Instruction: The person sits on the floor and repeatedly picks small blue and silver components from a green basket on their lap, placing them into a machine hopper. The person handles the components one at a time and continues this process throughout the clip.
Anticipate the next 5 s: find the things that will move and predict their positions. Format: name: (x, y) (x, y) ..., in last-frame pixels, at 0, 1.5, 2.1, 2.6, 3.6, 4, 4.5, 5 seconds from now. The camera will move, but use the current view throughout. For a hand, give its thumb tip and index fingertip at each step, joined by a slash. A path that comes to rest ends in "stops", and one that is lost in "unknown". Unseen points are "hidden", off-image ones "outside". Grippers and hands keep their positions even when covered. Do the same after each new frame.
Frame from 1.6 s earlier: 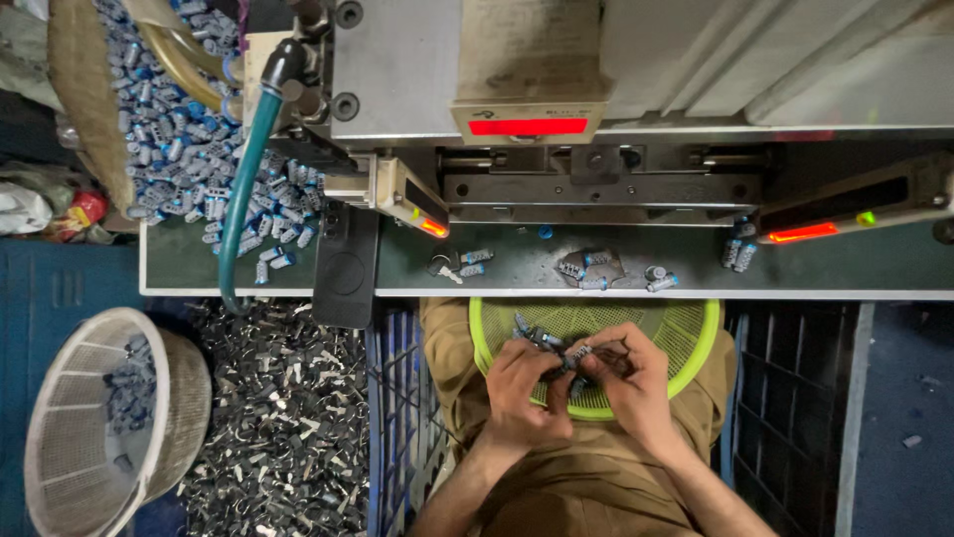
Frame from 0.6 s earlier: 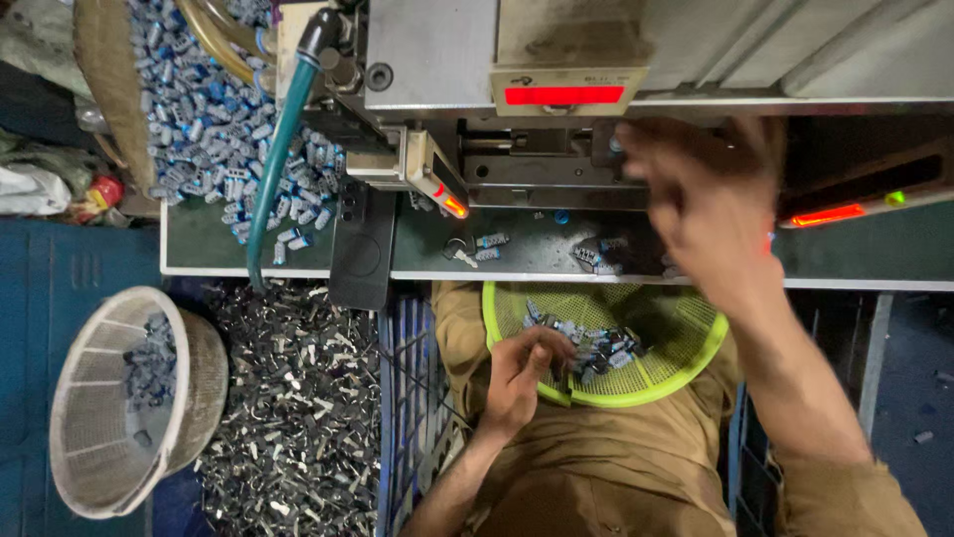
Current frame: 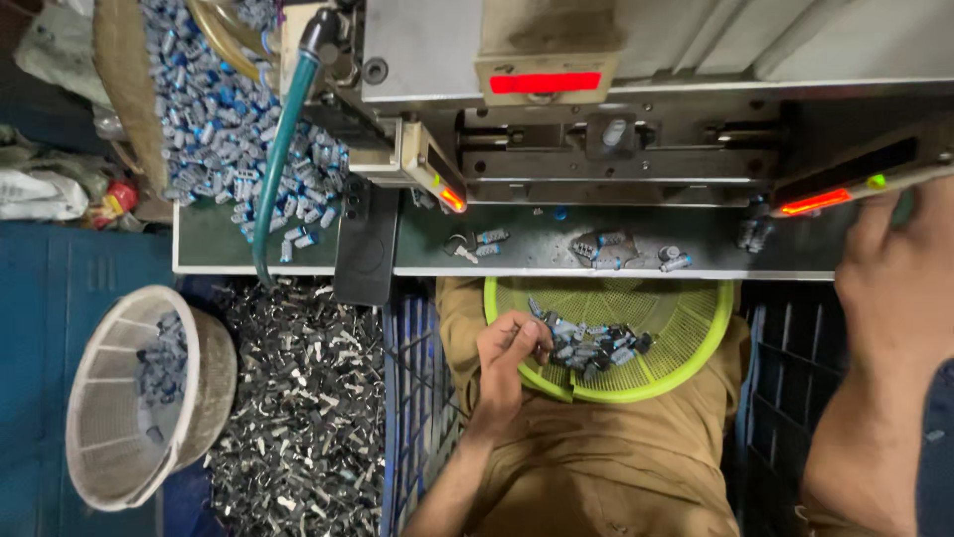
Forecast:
silver and blue lock cylinder: hidden (644, 201) (609, 143) (609, 143) hidden hidden hidden hidden
silver and blue lock cylinder: hidden hidden hidden hidden (609, 345) (611, 328) (626, 144) (628, 142)
left hand: (532, 327)/(541, 341) (359, 342)/(422, 369) (498, 366)/(526, 359) (559, 359)/(561, 347) (577, 352)/(588, 347) (583, 356)/(579, 348) (551, 354)/(568, 362) (531, 348)/(546, 364)
right hand: (846, 254)/(855, 213) (652, 212)/(667, 195) (790, 240)/(785, 216) unknown

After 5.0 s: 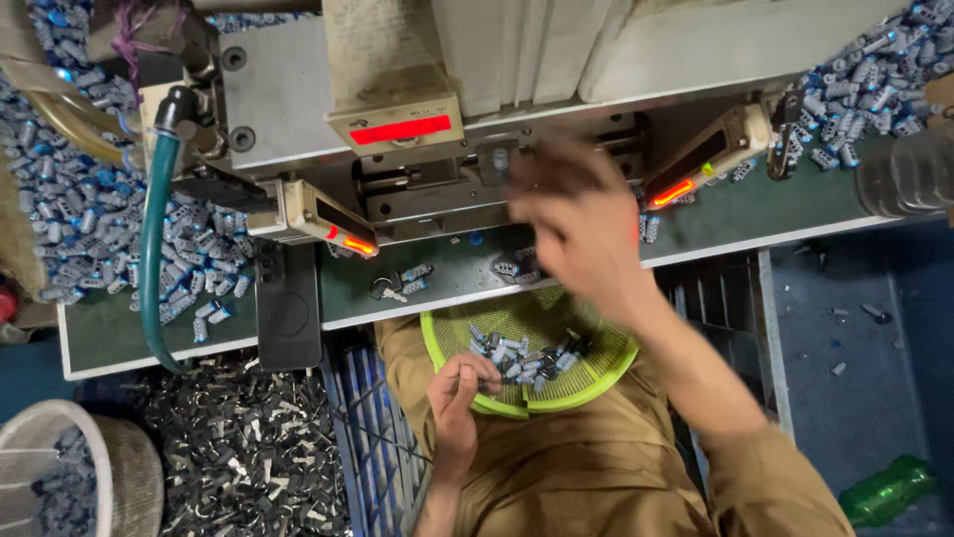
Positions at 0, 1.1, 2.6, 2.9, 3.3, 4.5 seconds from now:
left hand: (467, 365)/(486, 378) (476, 371)/(486, 382) (354, 413)/(409, 402) (419, 397)/(454, 386) (533, 355)/(530, 350) (535, 355)/(512, 329)
right hand: (543, 210)/(517, 185) (535, 360)/(538, 320) (520, 160)/(499, 145) (589, 207)/(608, 170) (769, 168)/(774, 151) (551, 348)/(557, 329)

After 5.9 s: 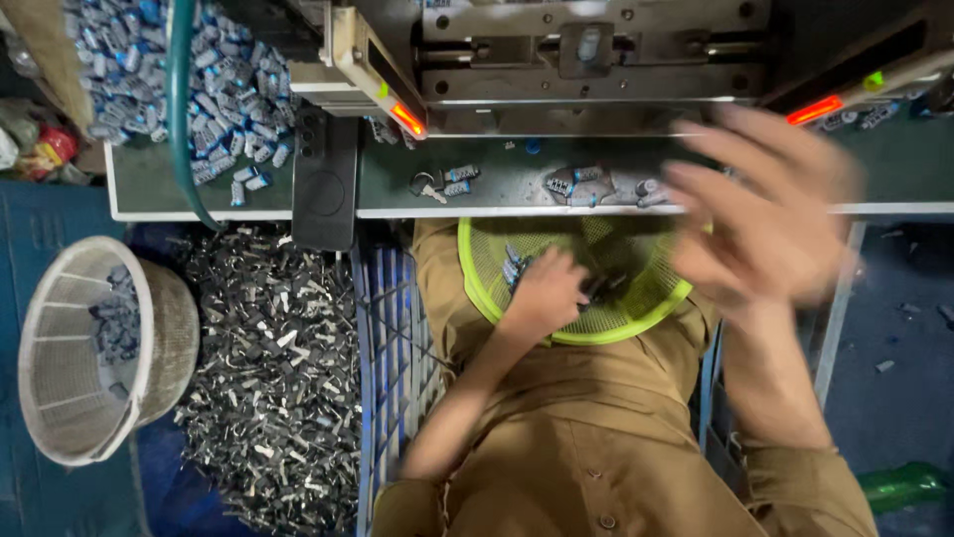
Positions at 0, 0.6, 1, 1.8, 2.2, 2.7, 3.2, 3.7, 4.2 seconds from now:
silver and blue lock cylinder: hidden hidden hidden (626, 252) (590, 41) (594, 38) (594, 38) (594, 38) hidden
black-headed key: hidden hidden (523, 273) (459, 342) hidden hidden hidden hidden hidden
left hand: (584, 298)/(578, 282) (535, 274)/(544, 266) (541, 281)/(541, 265) (516, 325)/(521, 312) (520, 313)/(528, 305) (579, 287)/(575, 279) (603, 305)/(609, 291) (580, 288)/(577, 271) (565, 283)/(563, 284)

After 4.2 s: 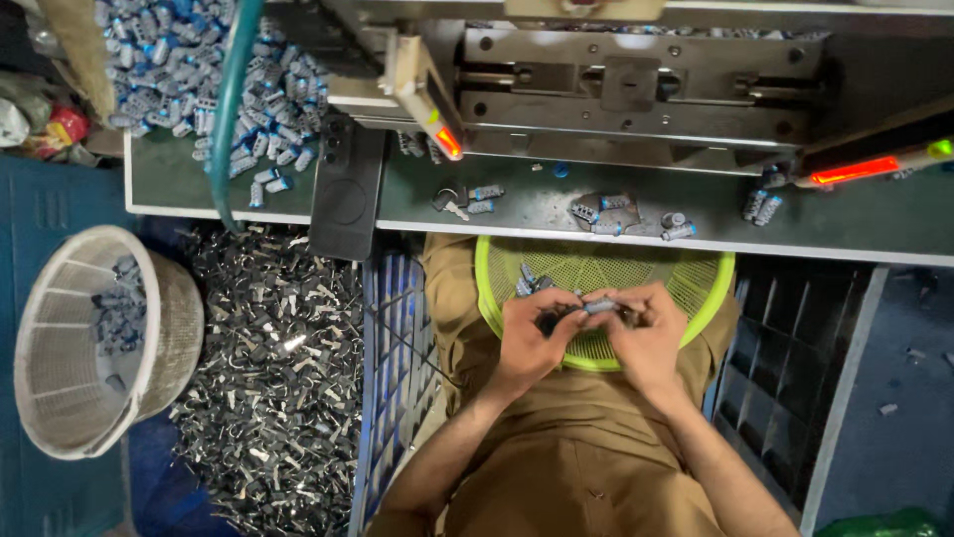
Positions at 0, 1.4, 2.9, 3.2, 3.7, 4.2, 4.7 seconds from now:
silver and blue lock cylinder: (599, 306) (634, 71) hidden hidden hidden hidden hidden
silver and blue lock cylinder: hidden hidden (639, 250) (660, 45) (636, 72) stops
left hand: (581, 314)/(579, 314) (553, 314)/(560, 325) (414, 370)/(428, 336) (288, 350)/(316, 329) (527, 310)/(520, 303) (578, 310)/(579, 299) (584, 334)/(592, 319)
right hand: (610, 306)/(625, 294) (909, 185)/(925, 140) (641, 250)/(668, 240) (690, 82)/(696, 61) (851, 251)/(850, 231) (918, 201)/(940, 173) (610, 326)/(613, 312)

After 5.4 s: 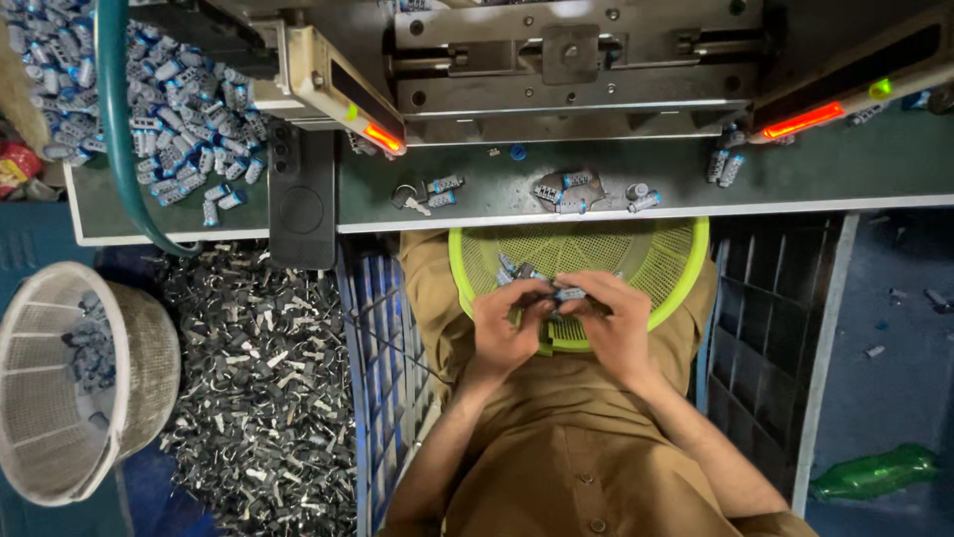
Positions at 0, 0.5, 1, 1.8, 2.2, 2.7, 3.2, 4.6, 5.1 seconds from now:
silver and blue lock cylinder: (569, 294) (596, 271) (612, 32) (571, 49) (571, 49) hidden hidden hidden hidden
silver and blue lock cylinder: hidden hidden hidden hidden hidden hidden (610, 303) (572, 49) (572, 49)
black-headed key: (535, 300) (514, 311) hidden hidden hidden hidden hidden hidden hidden
black-headed key: hidden hidden hidden hidden hidden (598, 309) (575, 310) hidden hidden
left hand: (544, 301)/(547, 291) (531, 308)/(527, 300) (341, 346)/(349, 326) (474, 319)/(463, 322) (609, 290)/(605, 278) (595, 312)/(608, 294) (591, 316)/(588, 305) (503, 310)/(495, 301) (514, 321)/(502, 317)
right hand: (574, 300)/(569, 274) (591, 273)/(618, 255) (615, 22)/(635, 18) (920, 162)/(934, 117) (884, 172)/(930, 114) (633, 309)/(628, 294) (617, 306)/(644, 297) (865, 198)/(865, 162) (570, 311)/(548, 270)

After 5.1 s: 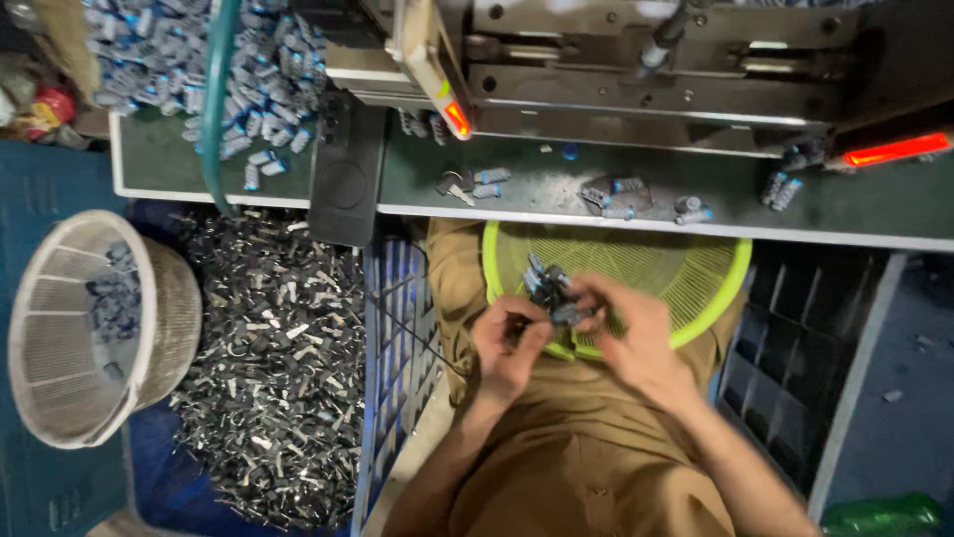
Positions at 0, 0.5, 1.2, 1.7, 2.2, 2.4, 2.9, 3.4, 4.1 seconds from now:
silver and blue lock cylinder: (565, 315) (587, 306) (721, 102) (659, 69) (659, 69) (659, 69) (659, 69) (659, 69) hidden
black-headed key: (532, 322) (552, 311) hidden hidden hidden hidden hidden hidden hidden
left hand: (545, 325)/(535, 319) (569, 318)/(565, 300) (371, 320)/(423, 330) (544, 355)/(563, 339) (579, 324)/(573, 313) (569, 330)/(572, 318) (576, 316)/(585, 301) (575, 307)/(575, 288) (578, 314)/(575, 315)
right hand: (603, 321)/(587, 278) (597, 311)/(609, 291) (725, 109)/(734, 96) (757, 144)/(735, 141) (950, 244)/(936, 227) (945, 217)/(927, 204) (743, 297)/(756, 284) (607, 324)/(595, 298) (600, 314)/(615, 297)

